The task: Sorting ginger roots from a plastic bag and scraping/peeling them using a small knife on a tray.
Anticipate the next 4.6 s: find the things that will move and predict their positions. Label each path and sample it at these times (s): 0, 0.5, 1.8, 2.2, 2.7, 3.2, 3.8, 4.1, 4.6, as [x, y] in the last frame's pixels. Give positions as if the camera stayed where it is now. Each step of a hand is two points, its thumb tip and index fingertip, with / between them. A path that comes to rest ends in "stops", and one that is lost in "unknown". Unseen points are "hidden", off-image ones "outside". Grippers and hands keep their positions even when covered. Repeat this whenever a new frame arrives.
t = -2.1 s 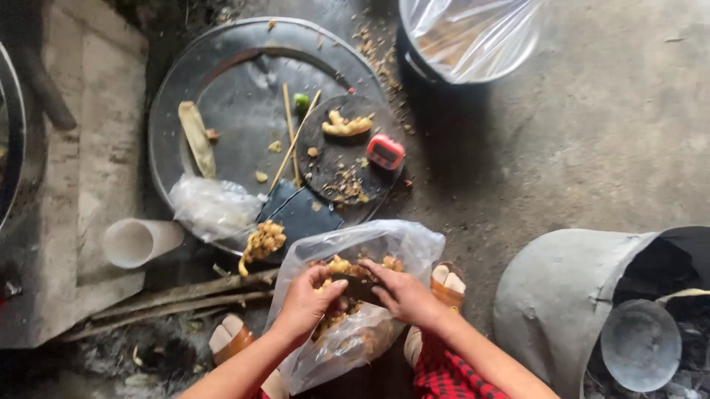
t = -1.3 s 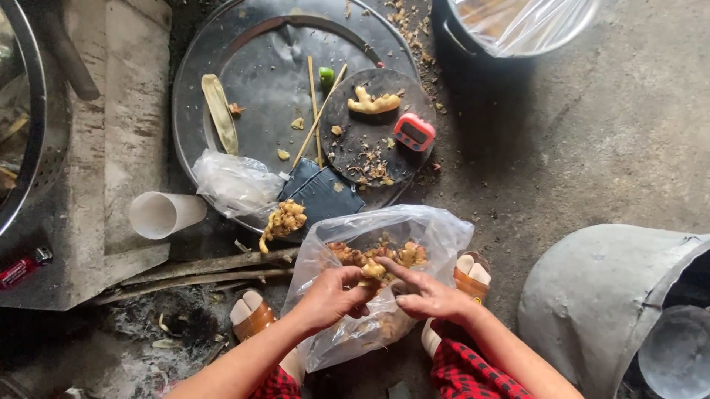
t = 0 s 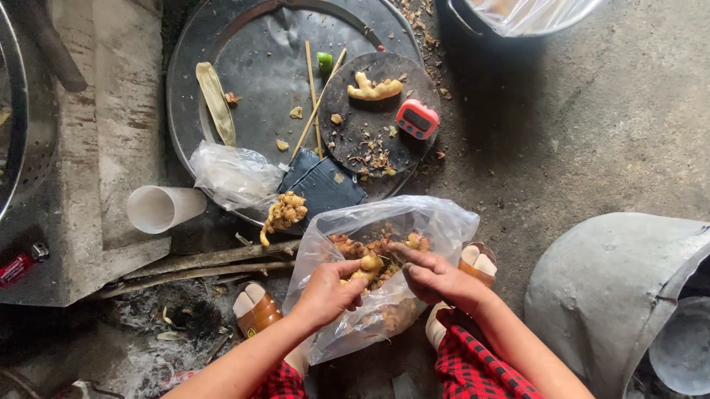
small ginger piece: [367, 268] [372, 271] [361, 274] [365, 299] [365, 283] [366, 253] stops
small knife: [397, 259] [401, 252] [379, 279] [400, 262] [389, 280] [388, 266] [381, 268] stops
left hand: [368, 278]/[377, 266] [358, 282]/[380, 270] [357, 283]/[371, 264] [355, 311]/[374, 304] [364, 291]/[375, 281] [357, 259]/[361, 237] [373, 265]/[370, 245] [368, 259]/[380, 244] [370, 260]/[380, 244]
right hand: [408, 270]/[388, 246] [400, 246]/[394, 261] [397, 291]/[377, 258] [419, 273]/[393, 248] [406, 291]/[380, 267] [405, 285]/[386, 251] [391, 285]/[380, 246] [396, 280]/[383, 244] [395, 280]/[383, 244]

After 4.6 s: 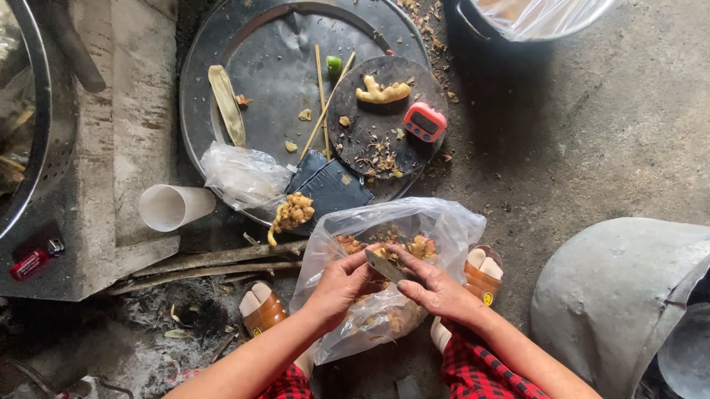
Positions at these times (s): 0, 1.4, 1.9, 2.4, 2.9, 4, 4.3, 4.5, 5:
small ginger piece: [377, 254] [373, 270] [373, 270] [360, 260] [368, 276] [360, 284] [388, 306] [375, 274] [379, 279]
small knife: [386, 267] [389, 282] [399, 274] [408, 259] [385, 277] [383, 277] [390, 261] [428, 242] [406, 255]
left hand: [376, 262]/[386, 247] [381, 286]/[389, 261] [383, 285]/[382, 256] [363, 268]/[366, 253] [379, 289]/[379, 274] [372, 288]/[368, 273] [395, 322]/[391, 303] [381, 292]/[374, 278] [377, 299]/[384, 273]
right hand: [400, 283]/[389, 247] [406, 296]/[387, 259] [404, 288]/[383, 257] [414, 270]/[397, 246] [398, 287]/[379, 258] [387, 294]/[382, 254] [395, 279]/[393, 253] [430, 258]/[419, 229] [413, 260]/[397, 241]

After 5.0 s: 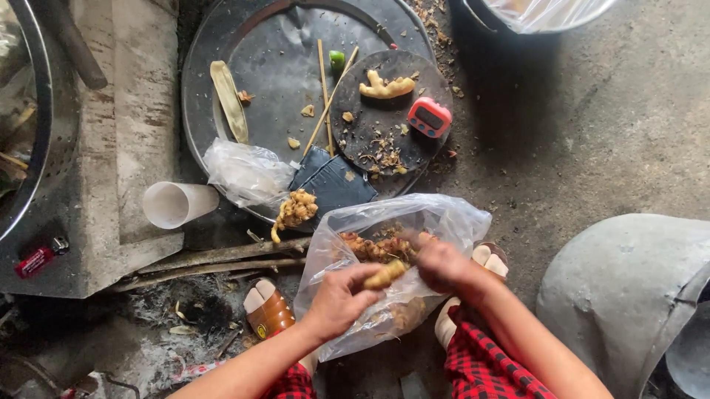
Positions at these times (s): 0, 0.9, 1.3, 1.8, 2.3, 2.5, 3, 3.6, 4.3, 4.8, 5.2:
small ginger piece: [384, 275] [379, 263] [382, 264] [378, 267] [379, 276] [380, 272] [380, 269] [383, 264] [374, 272] [379, 265] [381, 257]
small knife: [410, 250] [406, 268] [396, 274] [397, 280] [403, 274] [395, 286] [399, 267] [400, 272] [420, 254] [386, 274] [384, 269]
left hand: [382, 295]/[388, 269] [372, 278]/[377, 261] [382, 280]/[377, 260] [382, 289]/[377, 264] [373, 294]/[375, 272] [377, 296]/[376, 268] [378, 274]/[386, 273] [379, 274]/[378, 266] [366, 274]/[379, 266] [382, 278]/[389, 268] [390, 278]/[388, 264]
right hand: [417, 255]/[401, 237] [407, 281]/[391, 241] [407, 286]/[391, 244] [407, 293]/[390, 246] [418, 292]/[392, 256] [410, 300]/[392, 254] [415, 282]/[388, 255] [405, 284]/[387, 248] [423, 277]/[405, 237] [401, 289]/[384, 249] [396, 286]/[384, 240]

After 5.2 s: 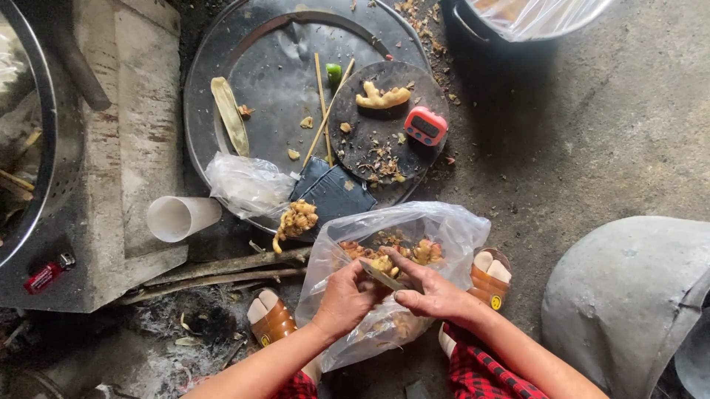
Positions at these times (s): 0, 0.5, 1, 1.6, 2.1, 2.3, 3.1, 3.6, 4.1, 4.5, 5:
small ginger piece: [380, 266] [380, 271] [370, 267] [378, 282] [375, 296] [372, 281] [374, 278] [376, 273] [380, 271] [379, 272] [374, 290]
small knife: [384, 277] [387, 279] [393, 271] [410, 271] [418, 263] [394, 277] [389, 287] [389, 290] [391, 288] [390, 286] [426, 270]
left hand: [390, 287]/[388, 273] [387, 281]/[381, 280] [378, 280]/[373, 267] [373, 285]/[386, 275] [371, 287]/[389, 285] [368, 278]/[381, 268] [372, 277]/[388, 264] [375, 277]/[393, 267] [379, 274]/[397, 267] [384, 285]/[395, 284] [372, 284]/[387, 271]
right hand: [396, 295]/[384, 248] [402, 292]/[386, 256] [410, 291]/[389, 258] [421, 290]/[397, 251] [425, 273]/[404, 246] [409, 294]/[391, 260] [406, 307]/[390, 265] [401, 309]/[388, 265] [403, 309]/[392, 263] [401, 306]/[387, 269] [439, 280]/[409, 259]

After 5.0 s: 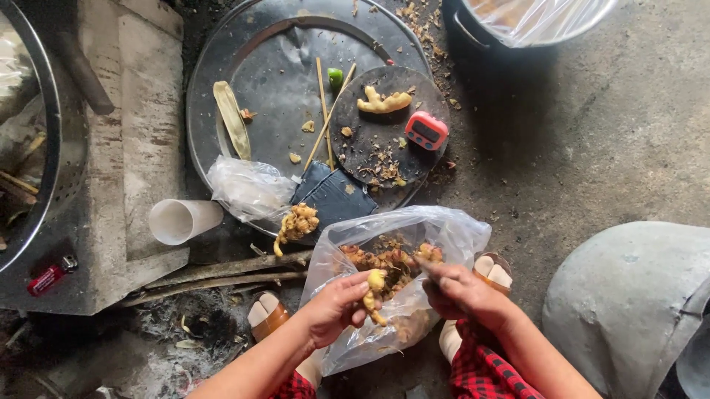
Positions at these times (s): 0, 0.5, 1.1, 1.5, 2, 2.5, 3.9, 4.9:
small ginger piece: [374, 293] [367, 309] [370, 264] [378, 270] [384, 277] [375, 249] [374, 267] [385, 284]
small knife: [426, 273] [421, 259] [391, 280] [387, 286] [450, 228] [393, 279] [386, 287] [412, 242]
left hand: [372, 287]/[387, 273] [369, 301]/[396, 294] [372, 274]/[372, 257] [377, 277]/[376, 270] [376, 289]/[378, 280] [370, 269]/[372, 249] [365, 276]/[374, 268] [380, 302]/[388, 290]
right hand: [440, 283]/[409, 262] [430, 269]/[409, 244] [405, 298]/[392, 255] [401, 304]/[388, 260] [461, 250]/[436, 224] [400, 298]/[397, 244] [404, 301]/[388, 253] [426, 258]/[411, 234]

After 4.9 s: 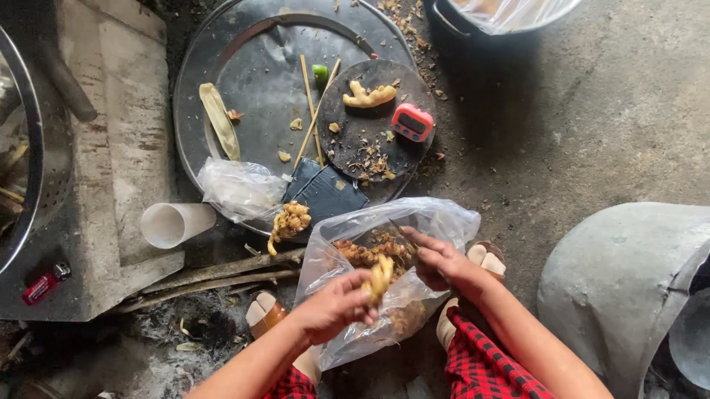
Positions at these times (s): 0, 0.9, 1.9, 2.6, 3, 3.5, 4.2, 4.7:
small ginger piece: [378, 279] [371, 260] [371, 255] [364, 263] [378, 265] [371, 260] [372, 267] [375, 268]
small knife: [404, 236] [377, 281] [379, 280] [386, 271] [379, 282] [410, 259] [376, 283] [397, 254]
left hand: [373, 296]/[382, 285] [372, 274]/[379, 258] [368, 273]/[378, 253] [366, 274]/[380, 249] [378, 282]/[387, 251] [360, 269]/[377, 259] [363, 294]/[369, 296] [371, 279]/[377, 260]
right hand: [418, 252]/[404, 229] [386, 297]/[375, 254] [388, 301]/[379, 250] [399, 289]/[382, 249] [396, 298]/[377, 250] [417, 274]/[399, 247] [383, 300]/[376, 254] [409, 278]/[394, 236]

